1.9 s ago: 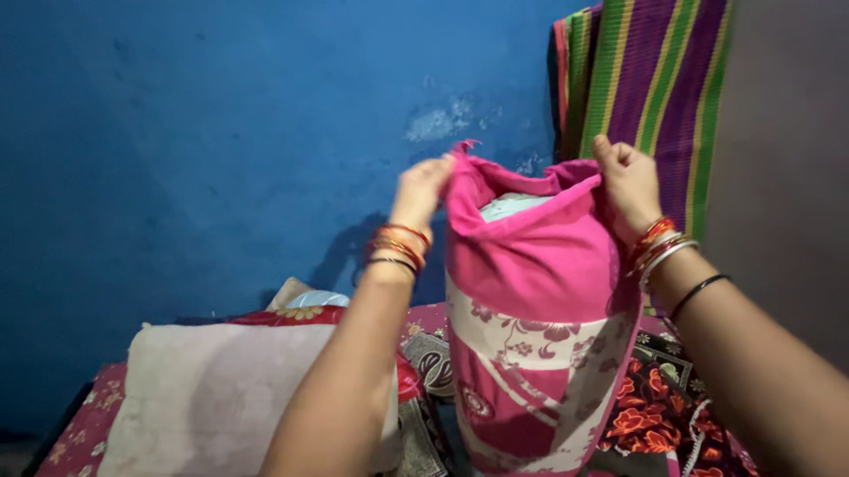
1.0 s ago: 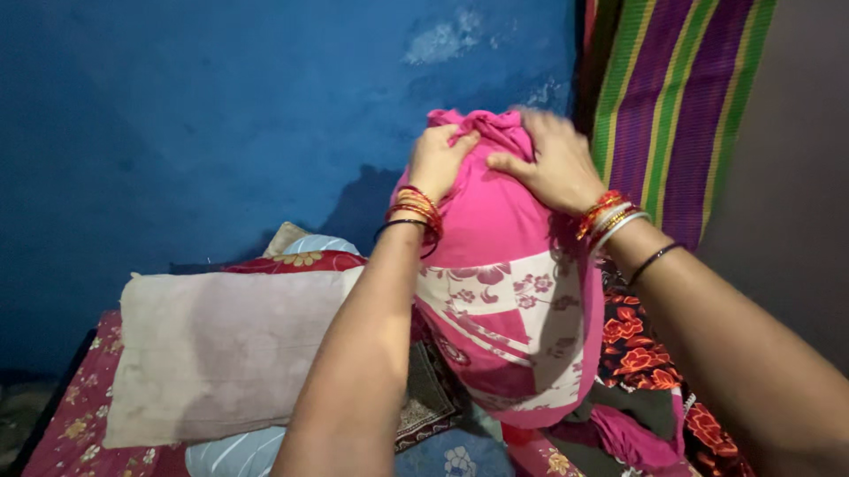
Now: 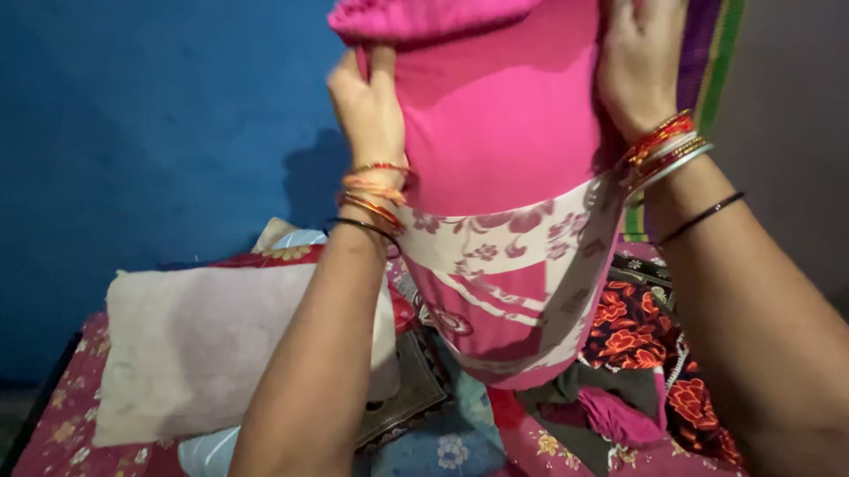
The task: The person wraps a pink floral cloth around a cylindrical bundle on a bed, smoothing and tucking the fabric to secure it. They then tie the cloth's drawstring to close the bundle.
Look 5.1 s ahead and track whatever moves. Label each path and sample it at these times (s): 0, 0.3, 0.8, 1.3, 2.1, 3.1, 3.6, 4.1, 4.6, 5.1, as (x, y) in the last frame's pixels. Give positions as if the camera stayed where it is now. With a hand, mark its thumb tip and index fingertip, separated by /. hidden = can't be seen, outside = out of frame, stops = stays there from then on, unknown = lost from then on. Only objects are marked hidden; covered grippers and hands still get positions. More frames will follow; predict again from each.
bolster pillow in pink floral drawstring cover: (504, 199) (524, 204) (530, 277) (528, 272) (519, 281) (516, 286) stops
left hand: (391, 45)/(391, 61) (417, 36)/(426, 35) (454, 141)/(454, 143) (463, 205)/(439, 201) (400, 131)/(401, 129) (462, 140)/(461, 135) (461, 144)/(454, 139) (466, 143)/(459, 138) (469, 143)/(463, 148) (430, 145)/(426, 149)
right hand: outside/(613, 16) outside/(607, 13) (560, 138)/(558, 144) (597, 98)/(588, 138) (485, 131)/(490, 115) (482, 143)/(482, 134) (490, 128)/(485, 129) (489, 134)/(484, 138) (488, 135)/(483, 141) (491, 132)/(493, 135)

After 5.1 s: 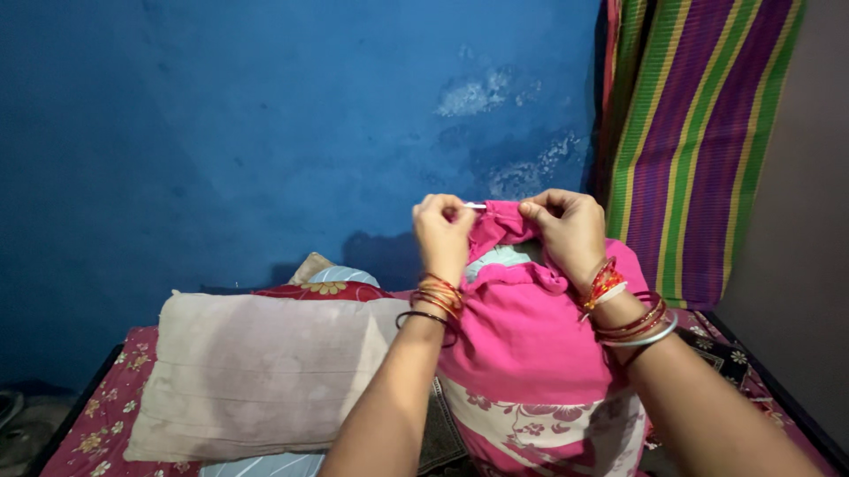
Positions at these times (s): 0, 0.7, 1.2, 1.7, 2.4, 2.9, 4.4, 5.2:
left hand: (464, 209)/(460, 212) (504, 189)/(498, 194) (523, 226)/(518, 223) (453, 226)/(444, 227) (448, 227)/(452, 230) (452, 229)/(453, 225) (490, 221)/(495, 219) (496, 222)/(496, 224)
right hand: (525, 204)/(526, 205) (510, 208)/(510, 196) (533, 181)/(529, 189) (543, 181)/(582, 141) (496, 227)/(490, 217) (513, 213)/(511, 207) (507, 216)/(501, 207) (510, 224)/(503, 211)

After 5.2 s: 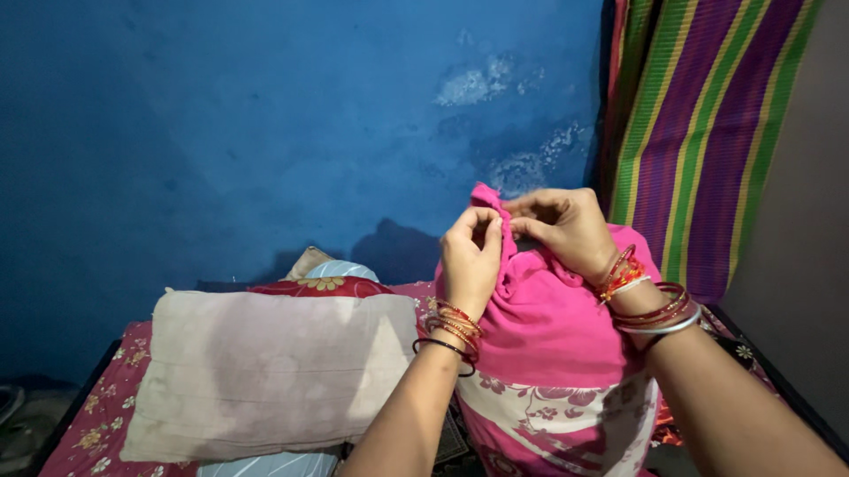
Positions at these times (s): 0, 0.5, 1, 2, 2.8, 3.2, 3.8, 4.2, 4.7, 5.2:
left hand: (498, 219)/(498, 220) (496, 229)/(496, 233) (502, 225)/(501, 230) (500, 233)/(501, 237) (504, 238)/(501, 239) (509, 239)/(503, 239) (502, 239)/(504, 234) (502, 246)/(501, 245) (502, 240)/(504, 237) (507, 247)/(505, 245)
right hand: (512, 220)/(506, 207) (548, 193)/(536, 203) (538, 260)/(539, 246) (512, 235)/(507, 224) (515, 240)/(521, 238) (521, 239)/(526, 235) (518, 239)/(521, 236) (516, 246)/(523, 241) (519, 237)/(517, 234) (522, 244)/(529, 242)

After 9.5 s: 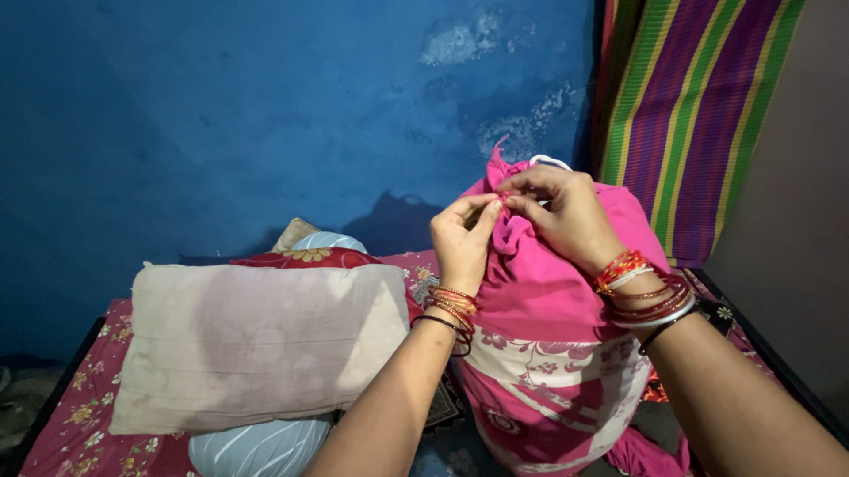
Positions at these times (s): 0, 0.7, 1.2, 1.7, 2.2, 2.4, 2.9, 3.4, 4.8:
right hand: (508, 200)/(504, 186) (508, 198)/(511, 190) (514, 187)/(517, 189) (507, 188)/(506, 180) (510, 198)/(507, 191) (512, 200)/(512, 201) (511, 202)/(510, 198) (511, 194)/(514, 193) (519, 195)/(516, 186)

